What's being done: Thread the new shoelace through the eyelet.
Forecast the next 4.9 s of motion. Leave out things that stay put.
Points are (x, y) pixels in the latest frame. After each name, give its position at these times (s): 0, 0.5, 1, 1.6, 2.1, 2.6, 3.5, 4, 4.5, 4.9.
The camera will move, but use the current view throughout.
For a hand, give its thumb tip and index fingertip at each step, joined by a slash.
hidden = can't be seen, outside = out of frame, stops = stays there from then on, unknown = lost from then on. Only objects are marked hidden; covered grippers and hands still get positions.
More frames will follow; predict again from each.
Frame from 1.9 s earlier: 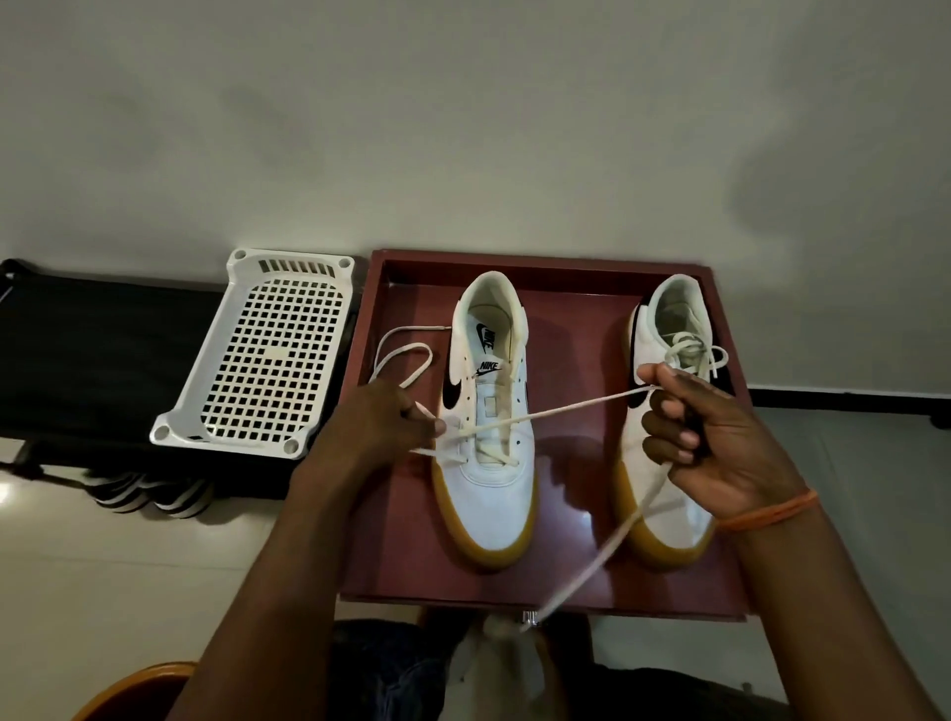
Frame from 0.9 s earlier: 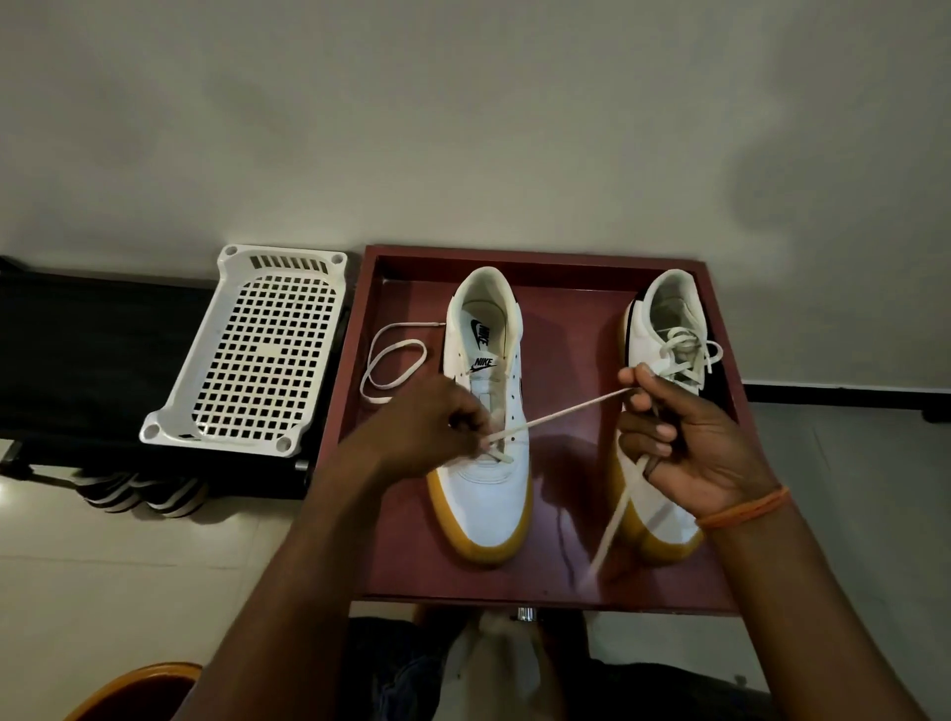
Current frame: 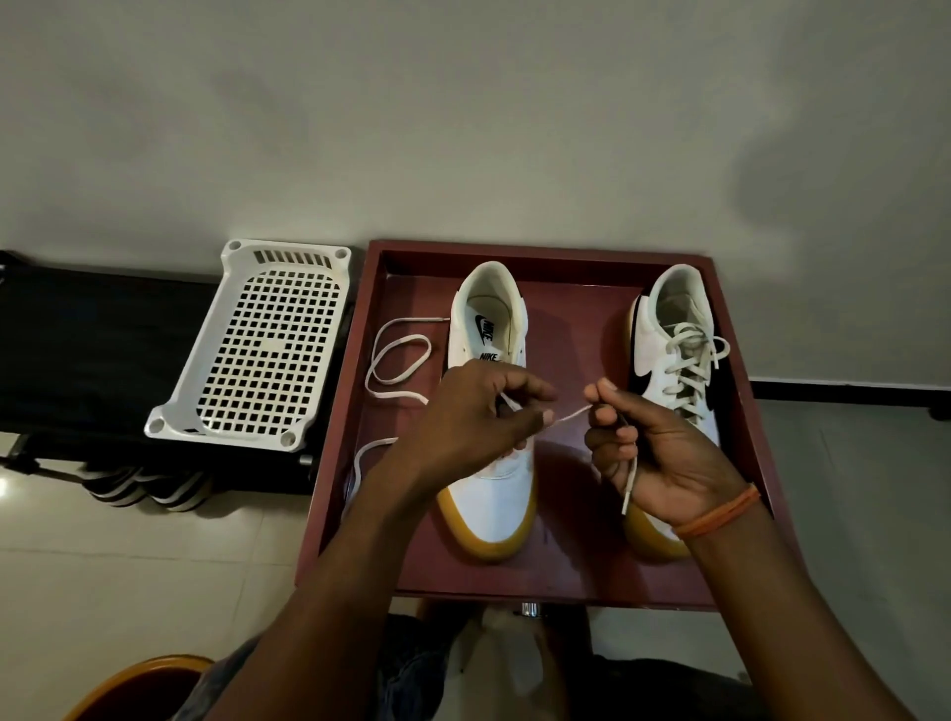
white shoelace: (514, 406) (518, 415) (457, 443) (458, 482) (495, 447) (501, 449) (507, 452) (532, 432) (534, 429) (526, 437)
left hand: (552, 416)/(555, 397) (498, 416)/(505, 424) (435, 457)/(420, 460) (531, 443)/(529, 425) (489, 419)/(495, 414) (496, 434)/(507, 435) (507, 439)/(511, 437) stops
right hand: (609, 392)/(580, 395) (604, 391)/(587, 394) (561, 423)/(556, 430) (526, 433)/(525, 431) (546, 420)/(542, 438) (530, 444)/(527, 439) (540, 430)/(539, 441) (589, 389)/(592, 398) (588, 395)/(590, 408) (511, 442)/(522, 426)

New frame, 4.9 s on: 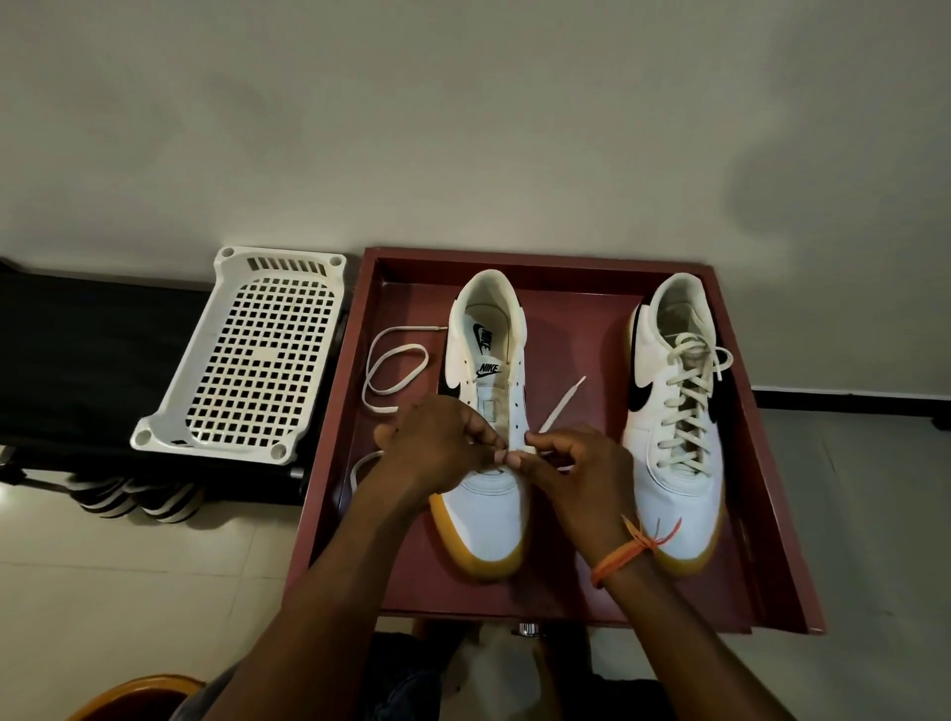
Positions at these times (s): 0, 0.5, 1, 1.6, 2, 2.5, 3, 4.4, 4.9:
white shoelace: (523, 450) (492, 462) (531, 442) (529, 444) (532, 442) (532, 444) (536, 450) (478, 391) (422, 454)
left hand: (503, 456)/(502, 451) (475, 403)/(491, 401) (484, 430)/(482, 397) (488, 432)/(485, 398) (485, 432)/(484, 397) (483, 430)/(476, 403) (471, 415)/(469, 416) (394, 424)/(399, 469) (330, 422)/(345, 401)
right hand: (508, 456)/(519, 439) (541, 428)/(556, 391) (615, 405)/(616, 395) (585, 408)/(596, 396) (601, 404)/(604, 422) (558, 420)/(570, 438) (555, 418)/(563, 402) outside/(853, 260) (547, 424)/(525, 417)

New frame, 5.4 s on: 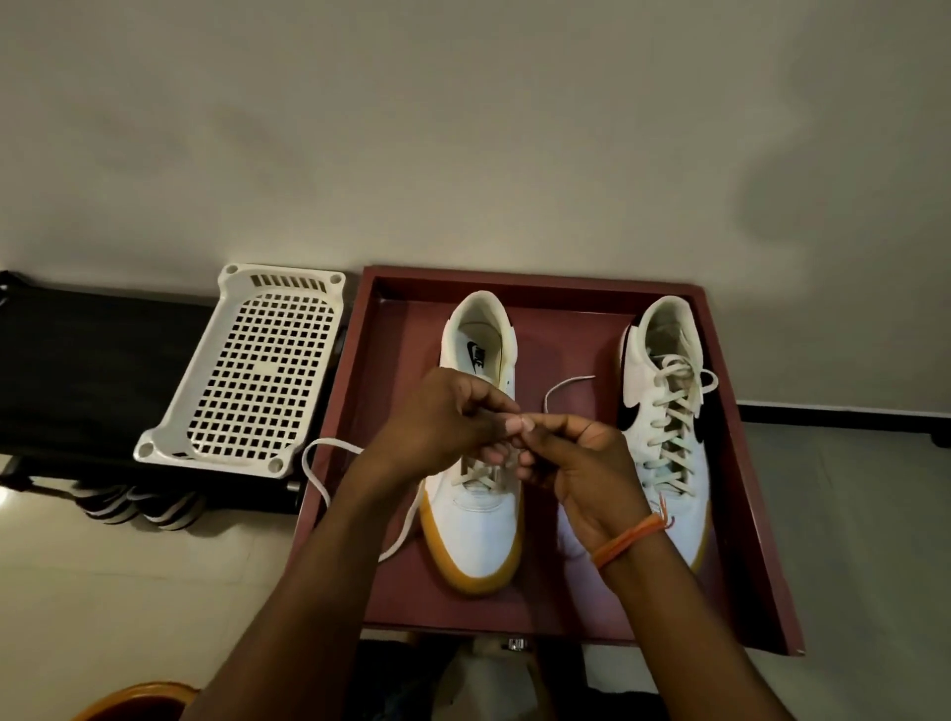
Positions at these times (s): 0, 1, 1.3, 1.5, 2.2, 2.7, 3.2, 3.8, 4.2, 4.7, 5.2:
white shoelace: (475, 474) (481, 477) (482, 479) (484, 478) (479, 475) (490, 473) (518, 443) (489, 452) (514, 444) (522, 441) (502, 449)
left hand: (514, 427)/(516, 415) (494, 431)/(492, 446) (494, 438)/(493, 449) (497, 441)/(498, 450) (494, 446)/(500, 449) (494, 448)/(501, 452) (493, 455)/(496, 452) (469, 397)/(489, 372) (474, 407)/(483, 381) (481, 420)/(486, 382) (480, 420)/(484, 384)
right hand: (518, 427)/(512, 423) (520, 438)/(518, 430) (517, 444)/(516, 429) (517, 444)/(514, 429) (511, 443)/(512, 449) (531, 426)/(535, 438) (553, 423)/(553, 428) (505, 445)/(510, 441) (570, 401)/(594, 380) (586, 407)/(592, 414) (514, 438)/(526, 450)

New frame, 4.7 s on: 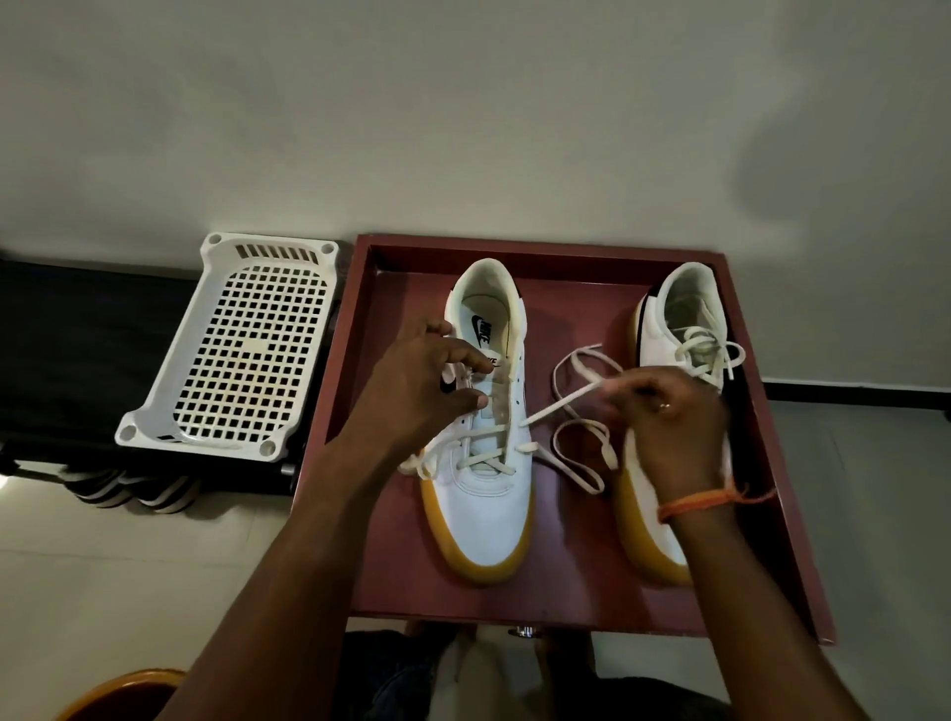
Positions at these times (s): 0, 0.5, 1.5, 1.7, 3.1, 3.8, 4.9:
white shoelace: (532, 421) (510, 430) (531, 420) (526, 421) (506, 447) (515, 437) (513, 424)
left hand: (487, 398)/(493, 357) (487, 399)/(491, 359) (483, 397)/(491, 360) (483, 396)/(491, 360) (500, 427)/(502, 435) (489, 436)/(485, 432) (493, 418)/(507, 420)
right hand: (601, 383)/(608, 391) (523, 418)/(536, 431) (600, 387)/(598, 396) (570, 392)/(570, 387) (525, 424)/(524, 430) (531, 402)/(569, 452) (530, 412)/(519, 423)

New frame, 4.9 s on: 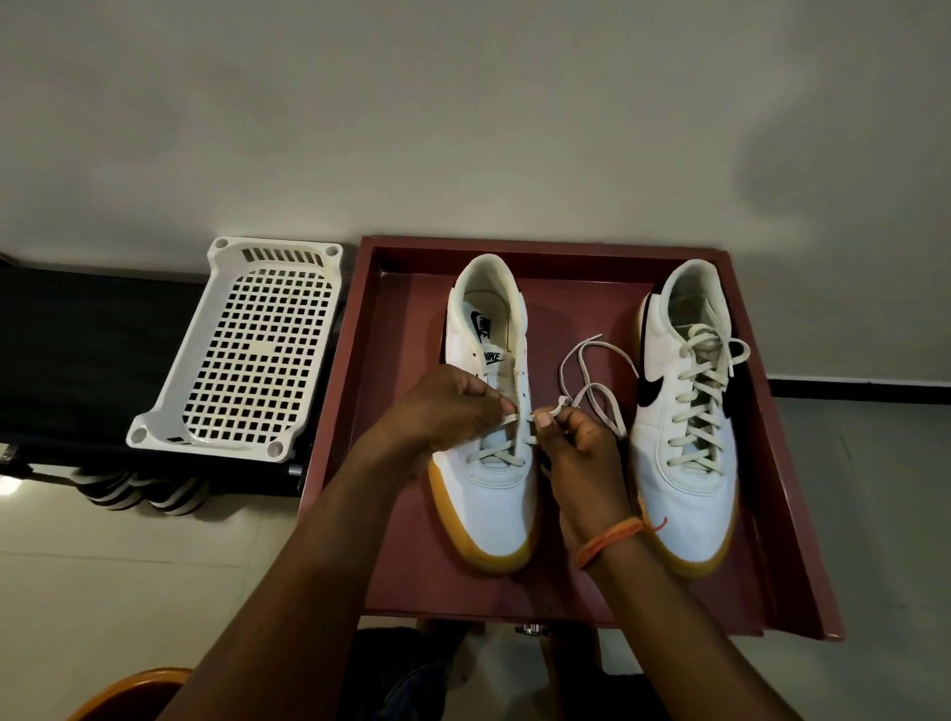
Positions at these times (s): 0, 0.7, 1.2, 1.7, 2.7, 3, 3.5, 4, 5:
white shoelace: (517, 422) (634, 463) hidden outside hidden outside (506, 437) (484, 442) (479, 448)
left hand: (497, 417)/(510, 419) (637, 473)/(652, 455) unknown
right hand: (534, 410)/(523, 422) (641, 420)/(657, 474) unknown

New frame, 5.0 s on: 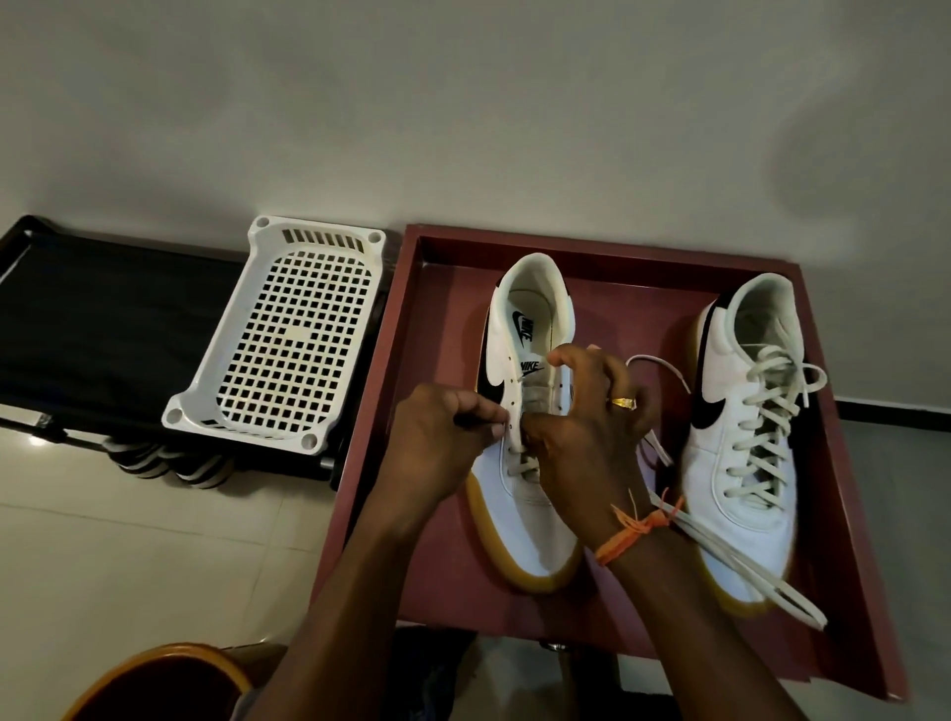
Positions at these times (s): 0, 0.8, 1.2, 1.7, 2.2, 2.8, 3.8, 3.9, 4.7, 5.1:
white shoelace: (522, 461) (499, 423) (526, 439) (523, 439) (512, 429) (505, 424) (500, 419) (489, 410) (500, 420) (510, 420)
left hand: (500, 428)/(507, 412) (393, 339)/(400, 342) (514, 402)/(489, 436) (492, 387)/(470, 436) (452, 315)/(444, 351) (516, 406)/(489, 437) (457, 351)/(448, 402) (514, 396)/(482, 442) (448, 341)/(432, 361) (590, 453)/(619, 420)
right hand: (534, 428)/(526, 412) (536, 416)/(522, 397) (562, 399)/(545, 355) (572, 396)/(552, 368) (576, 402)/(554, 379) (573, 399)/(548, 375) (579, 401)/(555, 381) (578, 400)/(554, 380) (555, 432)/(589, 413) (656, 420)/(650, 428)

